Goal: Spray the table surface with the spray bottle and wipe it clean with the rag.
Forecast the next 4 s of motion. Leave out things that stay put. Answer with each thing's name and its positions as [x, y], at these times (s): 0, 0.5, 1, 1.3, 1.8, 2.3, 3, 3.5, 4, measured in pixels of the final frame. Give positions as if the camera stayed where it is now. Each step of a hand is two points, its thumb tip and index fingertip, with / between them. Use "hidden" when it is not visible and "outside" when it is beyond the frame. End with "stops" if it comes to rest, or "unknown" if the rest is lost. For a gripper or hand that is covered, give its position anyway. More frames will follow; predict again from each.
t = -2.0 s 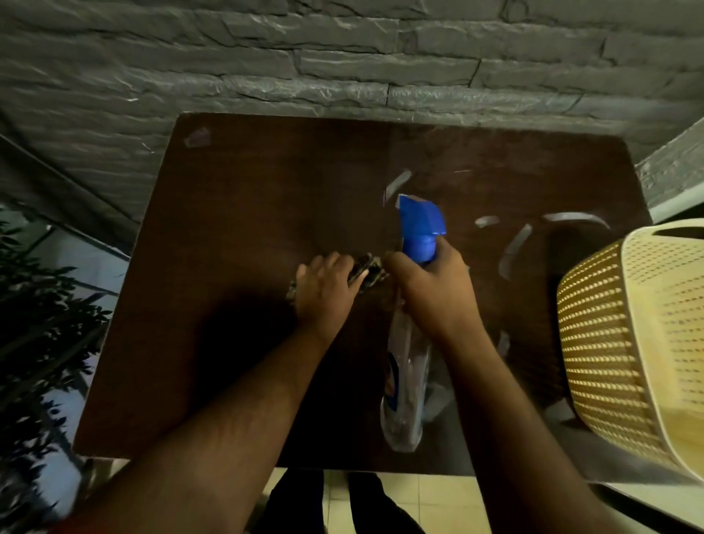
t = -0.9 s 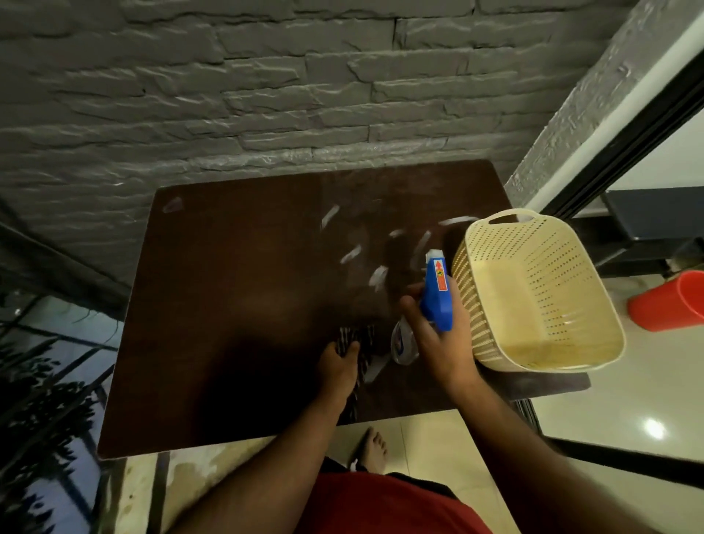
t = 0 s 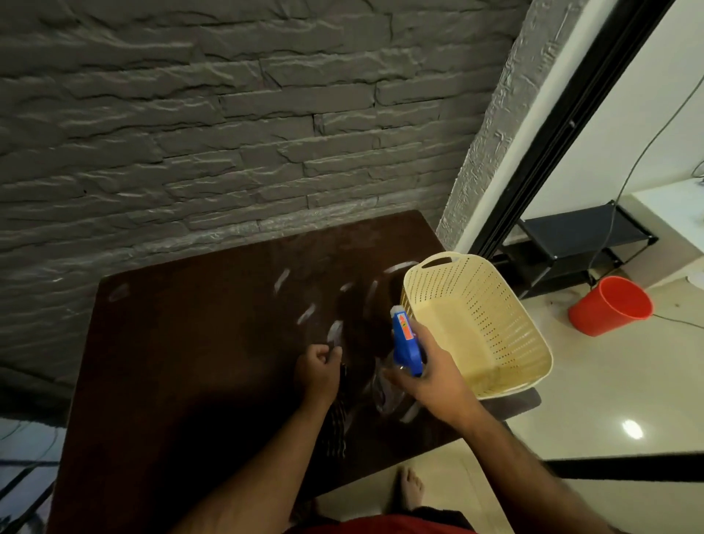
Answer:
clear spray bottle with blue trigger head: [397, 363] [386, 375] stops
cream perforated plastic basket: [473, 327] [461, 331] [453, 333] [439, 292] [360, 229] [271, 254] [237, 306] [167, 319] [137, 309]
left hand: [339, 344]/[332, 346] [408, 302]/[400, 308] [415, 309]/[408, 318] [401, 281]/[393, 279] [303, 231]/[292, 208] [188, 250]/[193, 223] [154, 313]/[154, 292] [80, 322]/[80, 305] [54, 309]/[59, 295]
right hand: [391, 376]/[400, 320] [495, 306]/[500, 277] [515, 312]/[504, 309] [504, 276]/[495, 275] [420, 208]/[407, 210] [325, 236]/[320, 237] [287, 283]/[282, 285] [214, 292]/[210, 295] [172, 286]/[173, 286]

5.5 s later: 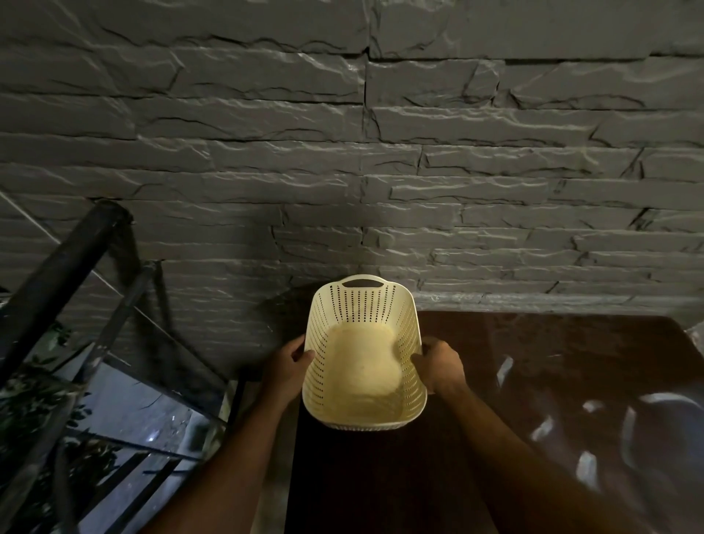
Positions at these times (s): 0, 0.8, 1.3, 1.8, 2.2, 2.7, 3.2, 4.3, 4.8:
clear spray bottle with blue trigger head: outside outside outside outside outside outside [673, 521] [583, 432] [605, 410]
dark checkered rag: outside outside outside outside outside outside [539, 435] [476, 315] [493, 313]
cream perforated plastic basket: [364, 356] [348, 349] stops
left hand: [312, 351]/[307, 335] [407, 361]/[400, 346] [642, 468]/[619, 439] [702, 510]/[669, 473] outside/[591, 523] outside [548, 450]/[530, 439] [480, 317]/[463, 316] [494, 312]/[476, 313]
right hand: [416, 359]/[412, 348] [468, 366]/[481, 351] [674, 458]/[702, 479] outside outside outside outside/[695, 454] [583, 384]/[574, 392] [605, 365]/[584, 362]

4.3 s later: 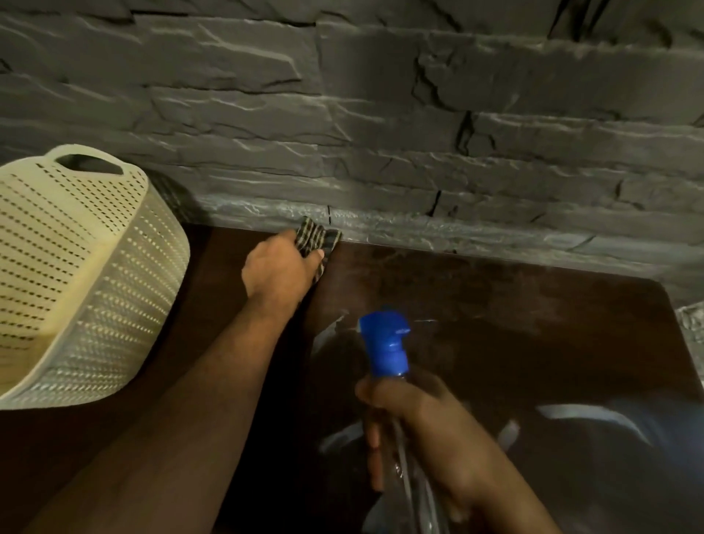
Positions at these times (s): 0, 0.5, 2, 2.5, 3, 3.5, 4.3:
clear spray bottle with blue trigger head: [403, 451] [457, 425] [464, 432] [449, 460] [441, 507] outside outside
dark checkered rag: [316, 242] [347, 242] [373, 256] [360, 255] [342, 282] [336, 284] [388, 332]
left hand: [320, 245]/[298, 243] [347, 241]/[325, 241] [376, 255]/[363, 254] [356, 254]/[340, 256] [342, 279]/[327, 279] [332, 282]/[316, 284] [386, 333]/[370, 324]
right hand: [355, 386]/[360, 393] [405, 356]/[406, 339] [419, 384]/[408, 361] [411, 398]/[396, 371] [403, 415]/[390, 387] [382, 453]/[380, 437] outside/[391, 526]

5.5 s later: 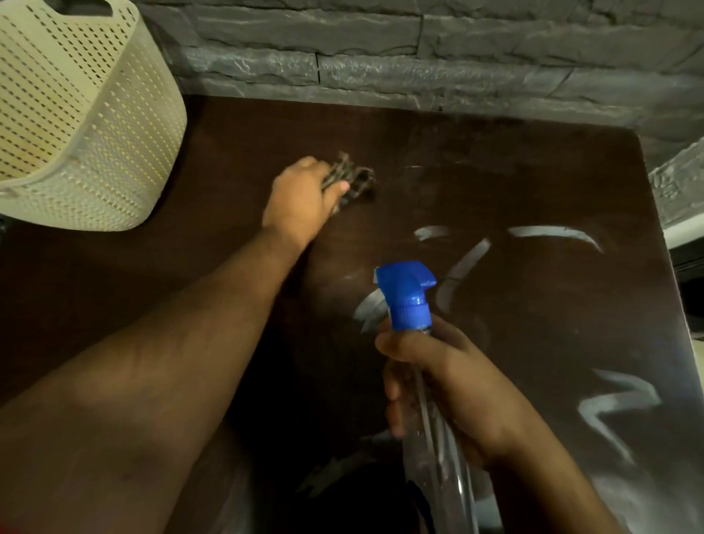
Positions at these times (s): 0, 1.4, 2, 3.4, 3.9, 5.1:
clear spray bottle with blue trigger head: [429, 418] outside outside outside outside outside
dark checkered rag: [348, 181] [342, 288] [312, 270] [376, 436] [380, 420] outside
left hand: [343, 184]/[325, 186] [339, 297]/[321, 295] [306, 270]/[285, 276] [376, 442]/[360, 429] [375, 425]/[359, 403] outside
right hand: [376, 349]/[374, 332] [387, 483]/[380, 437] outside/[396, 509] outside outside outside

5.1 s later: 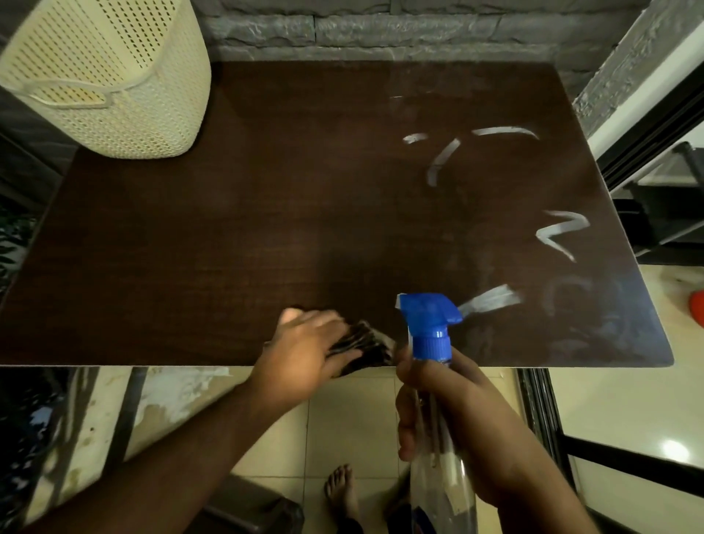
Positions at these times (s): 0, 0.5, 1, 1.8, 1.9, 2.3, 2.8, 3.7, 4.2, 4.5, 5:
clear spray bottle with blue trigger head: [437, 440] [490, 441] [506, 410] [549, 327] [549, 300] [519, 230] [464, 138] [474, 78] [494, 67] [490, 65] [506, 67]
dark checkered rag: [361, 344] [402, 281] [397, 350] [424, 203] [420, 194] [405, 156] [397, 90] [396, 54] [400, 52] [436, 86] [418, 62]
left hand: [352, 346]/[340, 342] [402, 281]/[383, 281] [404, 347]/[383, 345] [425, 201]/[407, 207] [422, 192]/[403, 199] [405, 155]/[391, 158] [398, 82]/[384, 87] [395, 45]/[382, 59] [400, 49]/[386, 62] [438, 76]/[427, 86] [418, 53]/[405, 63]
right hand: [397, 378]/[391, 358] [450, 370]/[439, 355] [470, 350]/[455, 338] [513, 275]/[492, 273] [512, 255]/[492, 254] [484, 191]/[468, 195] [439, 101]/[430, 115] [456, 27]/[454, 40] [473, 22]/[465, 42] [468, 30]/[453, 57] [492, 37]/[464, 71]

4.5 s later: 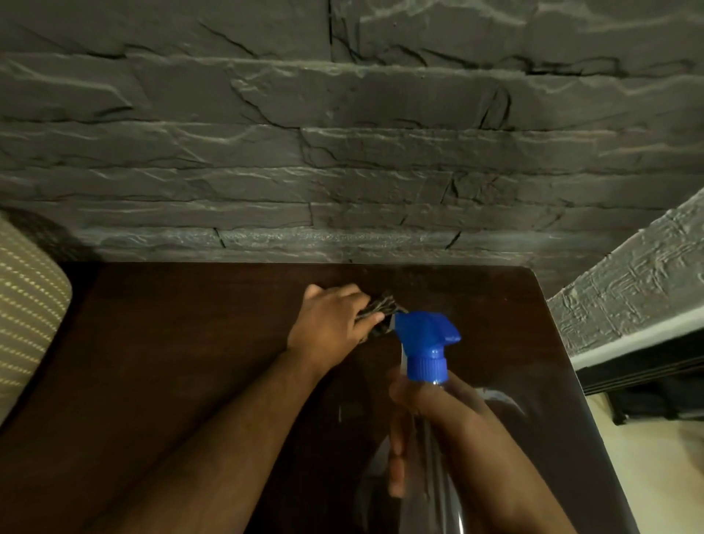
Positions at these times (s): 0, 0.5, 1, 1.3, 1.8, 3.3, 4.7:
clear spray bottle with blue trigger head: [428, 457] [457, 464] [432, 488] [448, 513] outside outside outside
dark checkered rag: [378, 314] [359, 270] [373, 279] [396, 321] [378, 323] [375, 349] [380, 507]
left hand: [379, 308]/[369, 307] [358, 264]/[343, 267] [370, 275]/[357, 273] [385, 304]/[375, 299] [376, 314]/[365, 309] [377, 350]/[359, 342] [372, 498]/[354, 479]
right hand: [384, 406]/[377, 378] [424, 452]/[396, 396] [391, 462]/[377, 414] [412, 474]/[393, 416] [408, 526]/[397, 465] outside outside

